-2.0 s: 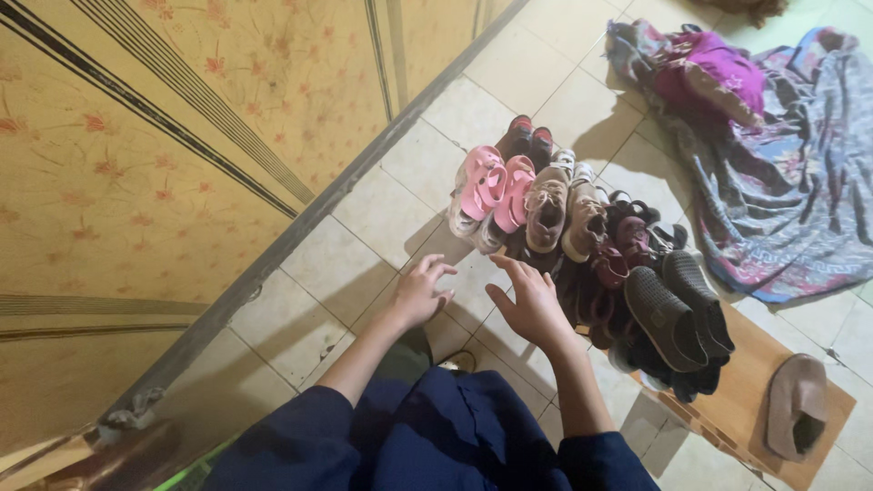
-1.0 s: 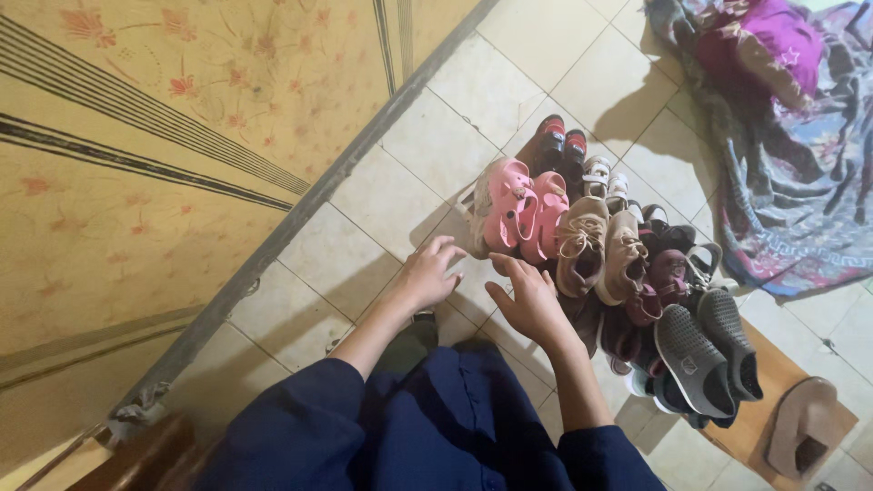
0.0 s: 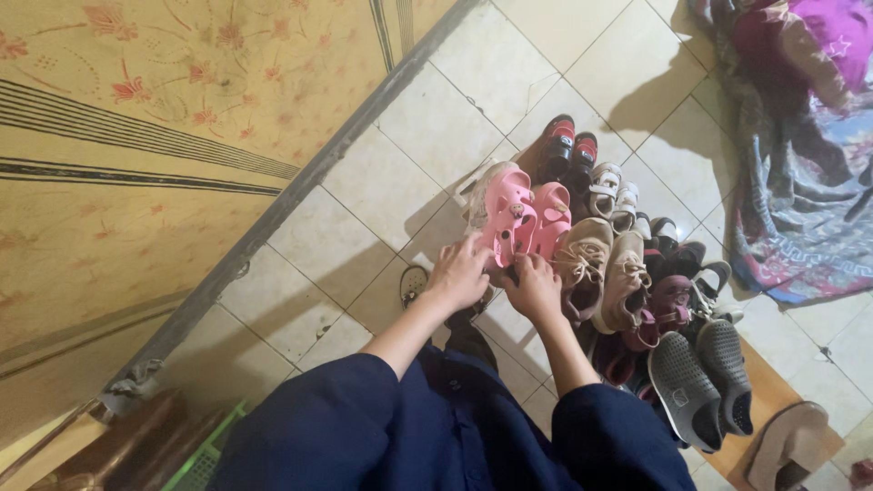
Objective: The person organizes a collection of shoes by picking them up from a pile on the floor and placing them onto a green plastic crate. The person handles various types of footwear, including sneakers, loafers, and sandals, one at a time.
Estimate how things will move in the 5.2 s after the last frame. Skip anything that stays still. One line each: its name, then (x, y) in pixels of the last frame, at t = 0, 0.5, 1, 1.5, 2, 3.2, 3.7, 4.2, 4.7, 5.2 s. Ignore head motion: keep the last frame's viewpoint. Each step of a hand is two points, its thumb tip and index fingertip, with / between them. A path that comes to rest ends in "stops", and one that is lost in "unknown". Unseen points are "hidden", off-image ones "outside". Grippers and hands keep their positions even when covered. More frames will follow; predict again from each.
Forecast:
pink clog with charms: (507, 215) (508, 219) (502, 232) (479, 264) (482, 212) (319, 433) outside outside outside outside
left hand: (485, 278)/(490, 253) (488, 294)/(493, 269) (494, 290)/(510, 250) (478, 316)/(484, 285) (484, 280)/(485, 261) outside/(345, 489) outside outside outside outside
right hand: (503, 281)/(517, 256) (512, 262)/(517, 257) (525, 269)/(527, 263) (496, 311)/(497, 298) (500, 299)/(509, 262) (369, 487)/(346, 480) outside outside outside outside

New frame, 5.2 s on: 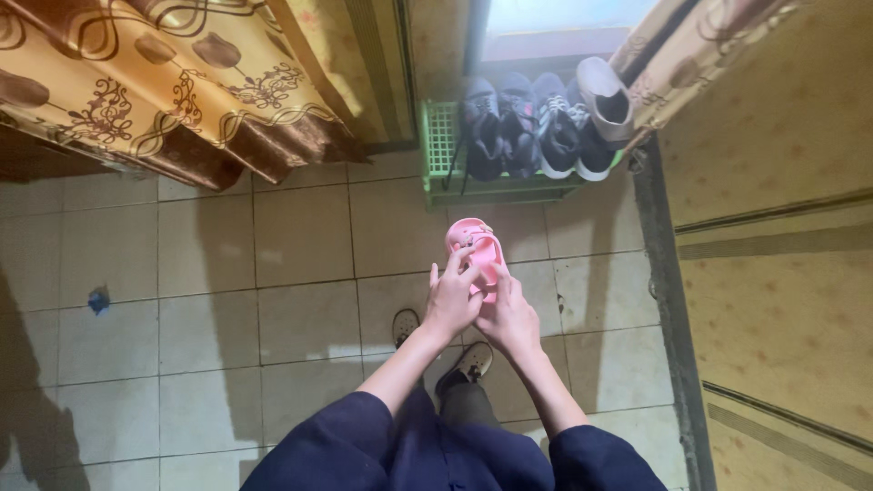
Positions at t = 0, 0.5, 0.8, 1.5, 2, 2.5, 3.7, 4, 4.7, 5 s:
pink clog with charms: (476, 256) (436, 213) (437, 205) (447, 203) (446, 182) stops
left hand: (483, 292)/(481, 271) (435, 246)/(440, 234) (425, 233)/(433, 208) (430, 232)/(434, 213) (429, 228)/(434, 211) (426, 224)/(430, 208) (487, 115)/(493, 74) (541, 3)/outside (767, 276)/outside (760, 422)/(852, 405)
right hand: (474, 310)/(496, 263) (430, 255)/(451, 229) (429, 239)/(450, 217) (438, 225)/(458, 206) (439, 194)/(445, 186) (444, 205)/(443, 186) (491, 90)/(493, 46) outside (760, 291)/(835, 251) (774, 444)/(819, 427)

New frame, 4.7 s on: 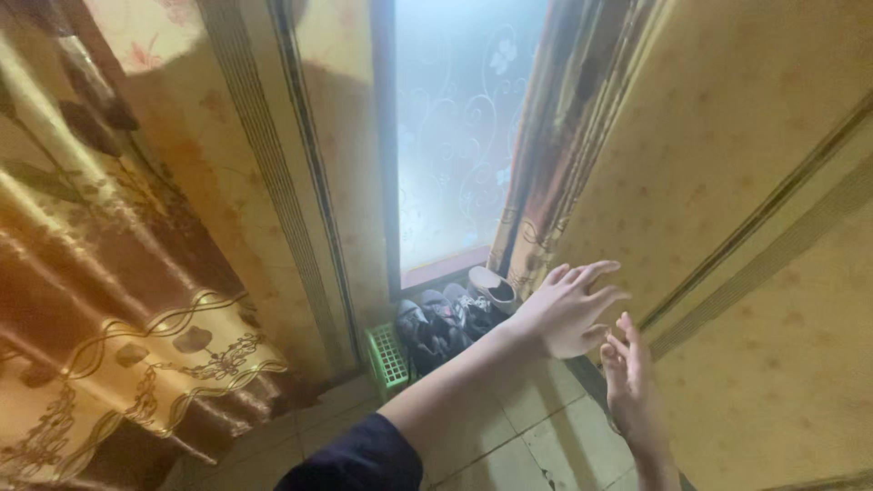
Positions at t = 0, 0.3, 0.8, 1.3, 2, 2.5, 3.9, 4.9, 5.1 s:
left hand: (601, 336)/(624, 293) (674, 432)/(697, 393) outside outside outside outside outside outside outside
right hand: (608, 347)/(627, 318) (707, 457)/(725, 436) outside outside outside outside outside outside outside

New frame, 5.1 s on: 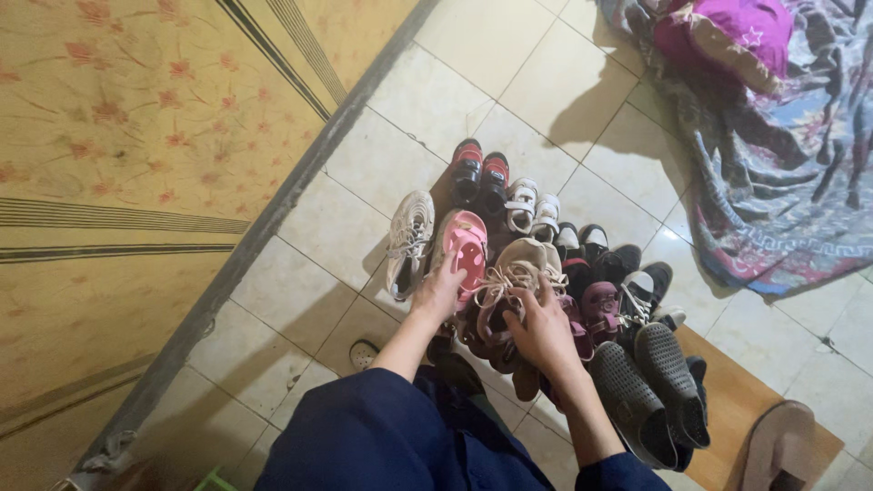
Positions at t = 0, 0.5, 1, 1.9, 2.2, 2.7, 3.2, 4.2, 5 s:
pink clog with charms: (464, 254) (444, 255) (415, 241) (227, 458) outside outside outside outside outside
left hand: (457, 286)/(464, 279) (439, 294)/(443, 281) (408, 295)/(407, 292) outside outside outside outside outside outside
right hand: (506, 316)/(513, 288) (505, 324)/(509, 291) (460, 316)/(470, 260) outside outside outside outside outside outside

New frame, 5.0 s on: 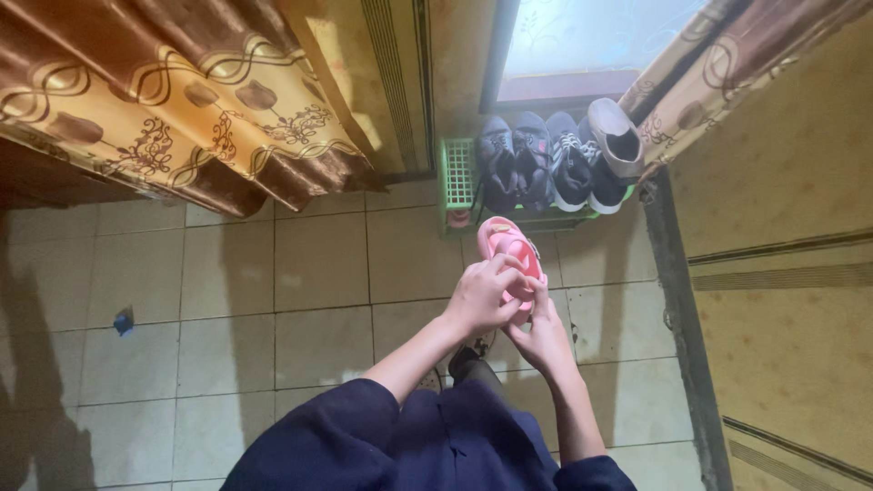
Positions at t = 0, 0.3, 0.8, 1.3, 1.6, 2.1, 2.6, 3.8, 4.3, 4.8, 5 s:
pink clog with charms: (510, 262) (517, 229) (470, 233) (467, 236) (482, 233) (488, 217) (484, 211) stops
left hand: (518, 302)/(523, 286) (524, 268)/(525, 257) (469, 258)/(472, 242) (439, 265)/(442, 251) (444, 266)/(447, 253) (453, 252)/(457, 238) (450, 251)/(454, 240) (459, 147)/(467, 114) outside outside outside
right hand: (501, 319)/(530, 277) (510, 277)/(544, 247) (466, 276)/(489, 254) (460, 260)/(482, 247) (467, 249)/(491, 240) (477, 232)/(486, 229) (480, 236)/(489, 228) (483, 116)/(485, 94) outside outside outside

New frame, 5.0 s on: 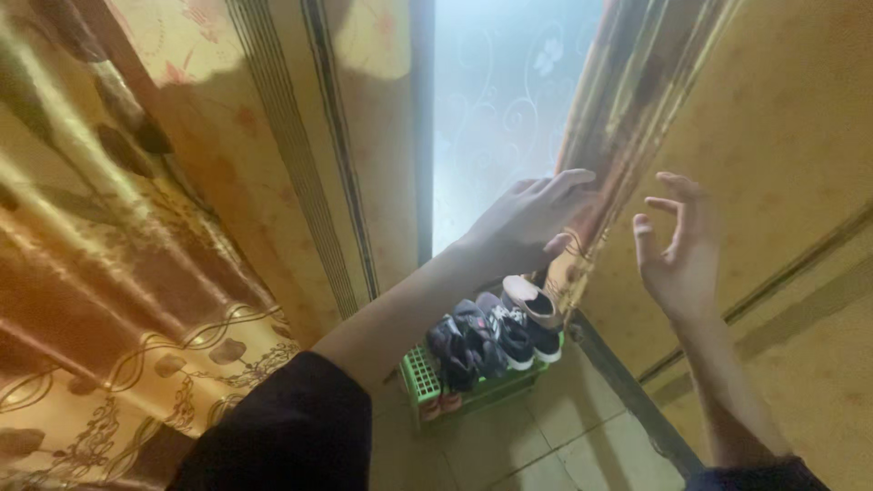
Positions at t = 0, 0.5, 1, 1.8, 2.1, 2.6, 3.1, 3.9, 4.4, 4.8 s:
left hand: (564, 246)/(595, 194) (512, 395)/(535, 364) outside outside outside outside outside outside outside outside
right hand: (641, 219)/(661, 178) (606, 450)/(623, 423) outside outside outside outside outside outside outside outside

